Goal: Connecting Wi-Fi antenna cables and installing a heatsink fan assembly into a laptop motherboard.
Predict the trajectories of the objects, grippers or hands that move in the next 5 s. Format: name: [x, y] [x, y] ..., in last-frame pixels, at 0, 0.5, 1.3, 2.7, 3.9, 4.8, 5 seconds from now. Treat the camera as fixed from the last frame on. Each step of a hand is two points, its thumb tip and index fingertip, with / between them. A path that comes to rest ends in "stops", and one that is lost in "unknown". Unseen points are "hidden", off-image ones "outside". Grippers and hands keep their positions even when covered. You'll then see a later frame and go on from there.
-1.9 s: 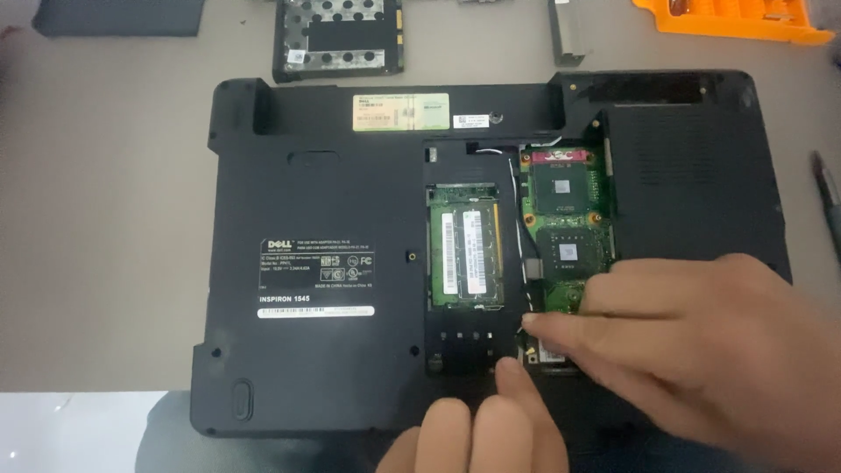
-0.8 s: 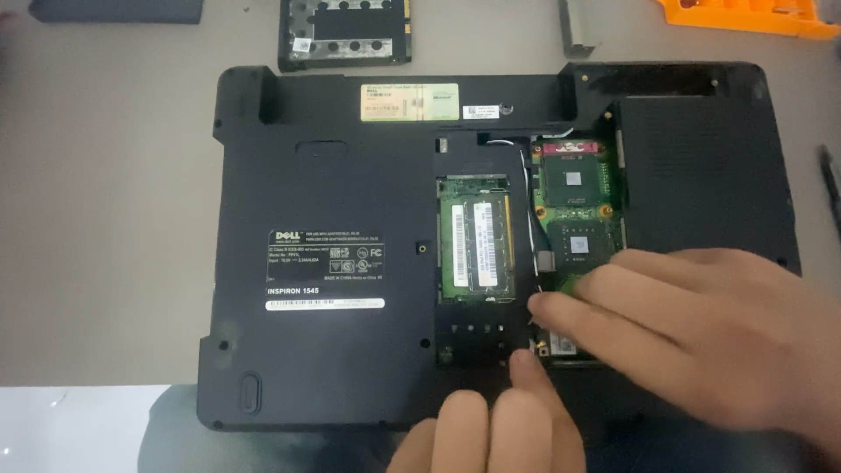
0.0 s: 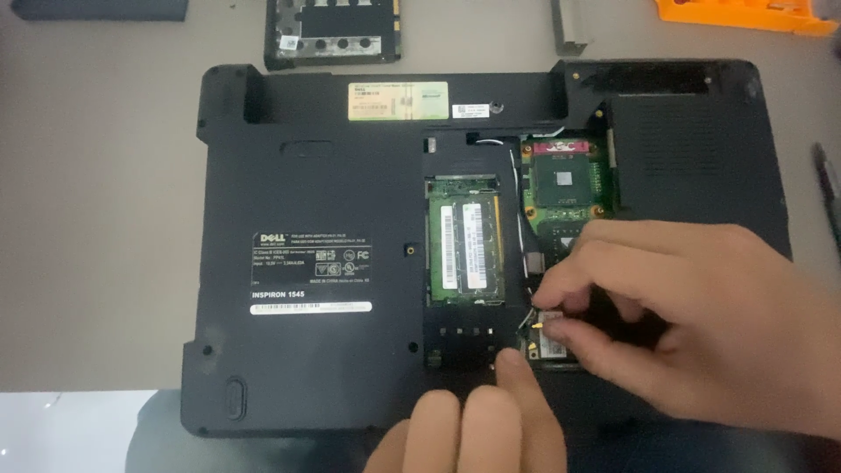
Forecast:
black and white Wi-Fi antenna cables: [524, 276] [529, 278] [524, 280] [518, 281] [514, 283] [518, 288] [520, 296]
left hand: [504, 357]/[512, 368] [506, 375]/[504, 367] [510, 382]/[510, 353] [483, 373]/[504, 357] [488, 359]/[496, 386] [468, 401]/[481, 357] [437, 373]/[446, 360]
right hand: [574, 341]/[560, 318] [568, 337]/[561, 324] [569, 341]/[556, 318] [566, 339]/[553, 312] [555, 346]/[568, 321] [575, 323]/[585, 319] [598, 304]/[621, 298]

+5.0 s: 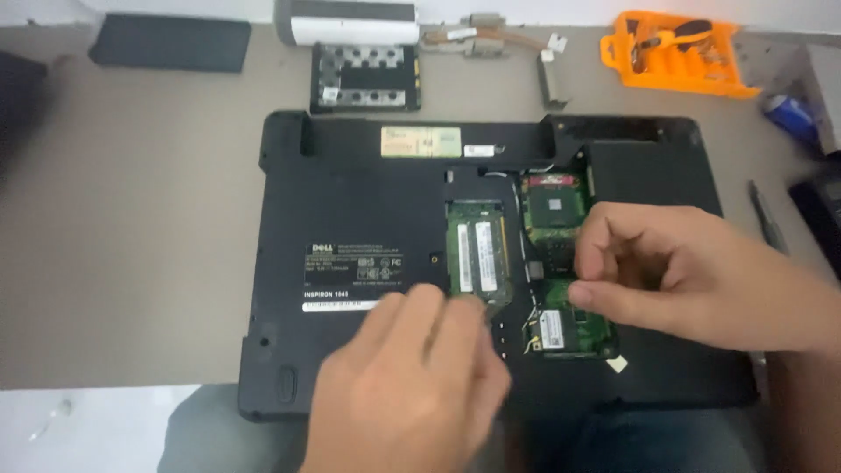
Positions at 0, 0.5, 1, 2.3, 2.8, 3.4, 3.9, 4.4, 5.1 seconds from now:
metal tweezers: [494, 311] [478, 276] [391, 216] [198, 191] stops
left hand: [466, 344]/[476, 330] [457, 303]/[469, 280] [361, 259]/[365, 228] unknown
right hand: [583, 303]/[600, 297] [590, 333]/[565, 325] [607, 310]/[578, 300] unknown

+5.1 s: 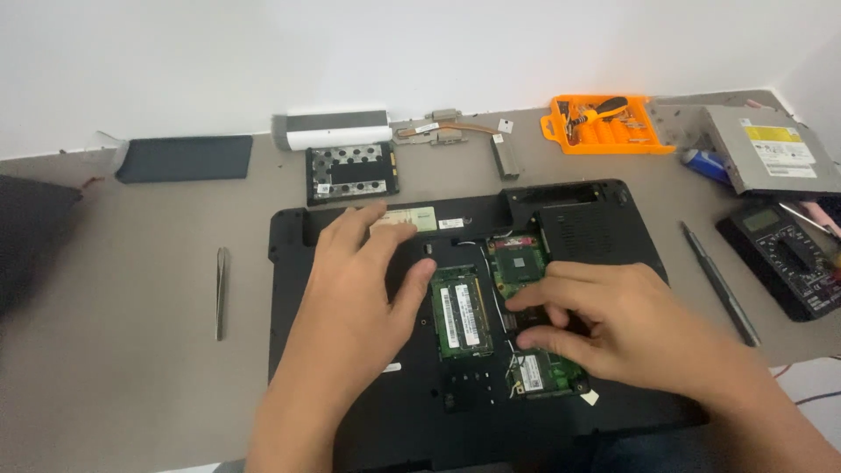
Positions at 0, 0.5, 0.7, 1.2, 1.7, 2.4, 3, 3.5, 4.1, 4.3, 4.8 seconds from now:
metal tweezers: [221, 293] [221, 293] [221, 293] [221, 293] [221, 293] [221, 293] [224, 283] [226, 274] [242, 265] [311, 287] [486, 343]
black and white Wi-Fi antenna cables: [506, 330] [498, 328] [499, 328] [498, 327] [498, 325] [496, 308] [502, 327] stops
left hand: [425, 269]/[413, 230] [447, 280]/[432, 244] [443, 278]/[430, 243] [440, 279]/[427, 243] [438, 281]/[424, 244] [436, 281]/[425, 243] [270, 259]/[234, 261] [224, 298]/[205, 295] [252, 289]/[237, 275] [459, 362]/[450, 343] [479, 350]/[471, 355]
right hand: [532, 345]/[525, 319] [530, 354]/[507, 321] [526, 360]/[504, 322] [527, 358]/[501, 314] [528, 363]/[512, 335] [528, 364]/[517, 345] [575, 312]/[568, 277] [621, 275]/[618, 244] [617, 301]/[624, 244] [612, 301]/[620, 239] [614, 313]/[611, 244]

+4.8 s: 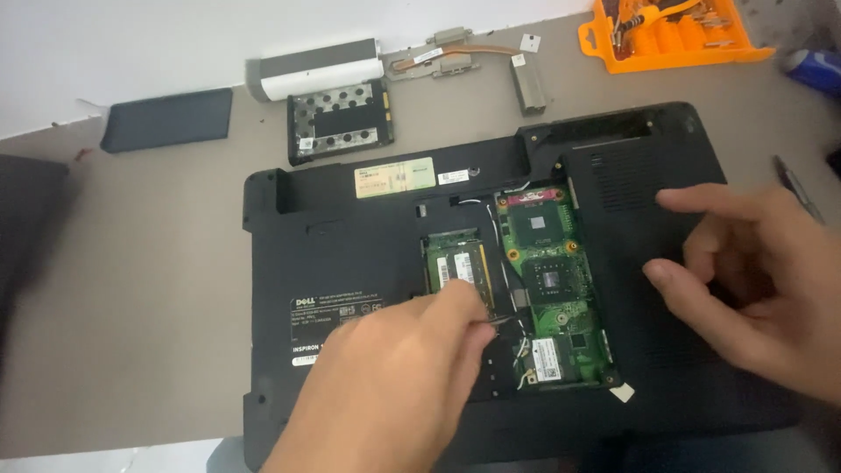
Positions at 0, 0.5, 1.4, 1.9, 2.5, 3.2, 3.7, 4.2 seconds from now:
metal tweezers: [494, 322] [494, 321] [504, 330] [510, 319] [507, 322] [516, 354] [515, 348] [522, 346]
left hand: [477, 336]/[466, 342] [476, 336]/[457, 345] [485, 349]/[472, 351] [494, 340]/[483, 354] [482, 355]/[478, 357] [510, 365]/[507, 382] [495, 382]/[513, 393] [516, 359]/[511, 366]
right hand: [668, 284]/[668, 193] [662, 284]/[665, 197] [659, 286]/[660, 202] [657, 290]/[655, 210] [659, 291]/[653, 209] [653, 295]/[647, 209] [655, 295]/[644, 215] [659, 293]/[645, 221]

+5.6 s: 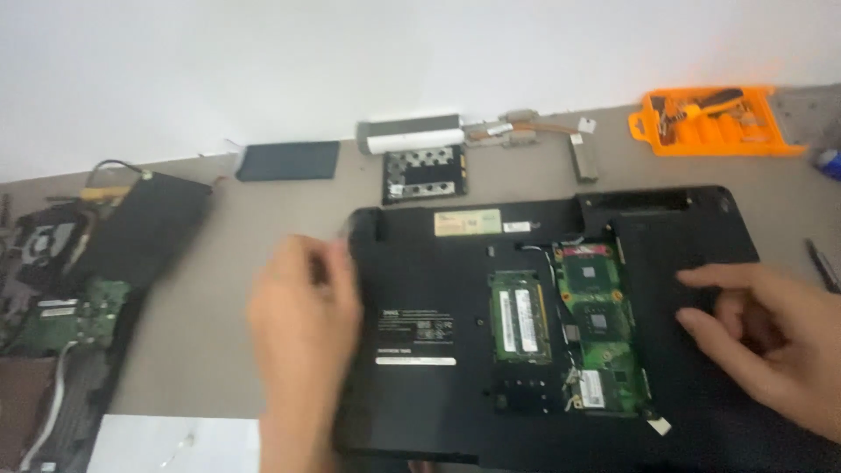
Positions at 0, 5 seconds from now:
metal tweezers: [342, 236] [323, 243]
black laptop access cover: [147, 230] [258, 182]
left hand: [335, 253]/[327, 267] [172, 256]/[174, 239]
right hand: [699, 329]/[691, 280] [738, 254]/[732, 238]

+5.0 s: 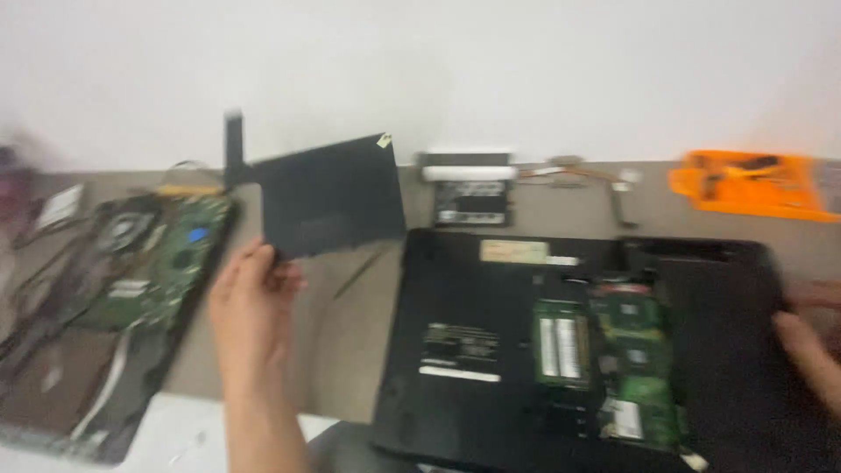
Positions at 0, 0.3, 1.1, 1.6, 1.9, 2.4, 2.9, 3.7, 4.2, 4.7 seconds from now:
black laptop access cover: [328, 197] [440, 297] [667, 357] [505, 283] [350, 269] [307, 284] [326, 300] [341, 302] [340, 295] [369, 296]
heatsink with copper heat pipe: [581, 171] [581, 171] [581, 171] [581, 171] [581, 171] [581, 171] [580, 169] [668, 287] [700, 277] [641, 282]
left hand: [263, 255]/[263, 240] [357, 227]/[385, 232] [586, 288]/[585, 264] [431, 226]/[435, 208] [292, 252]/[301, 232] [243, 273]/[238, 264] [274, 273]/[270, 270] [296, 271]/[284, 266] [297, 274]/[278, 264] [678, 397]/[655, 311]
right hand: [786, 313]/[780, 297] [829, 323]/outside [831, 238]/[807, 223] outside outside outside [625, 189]/[652, 189] [761, 284]/[757, 265] [791, 317]/[802, 318] [689, 247]/[663, 226]

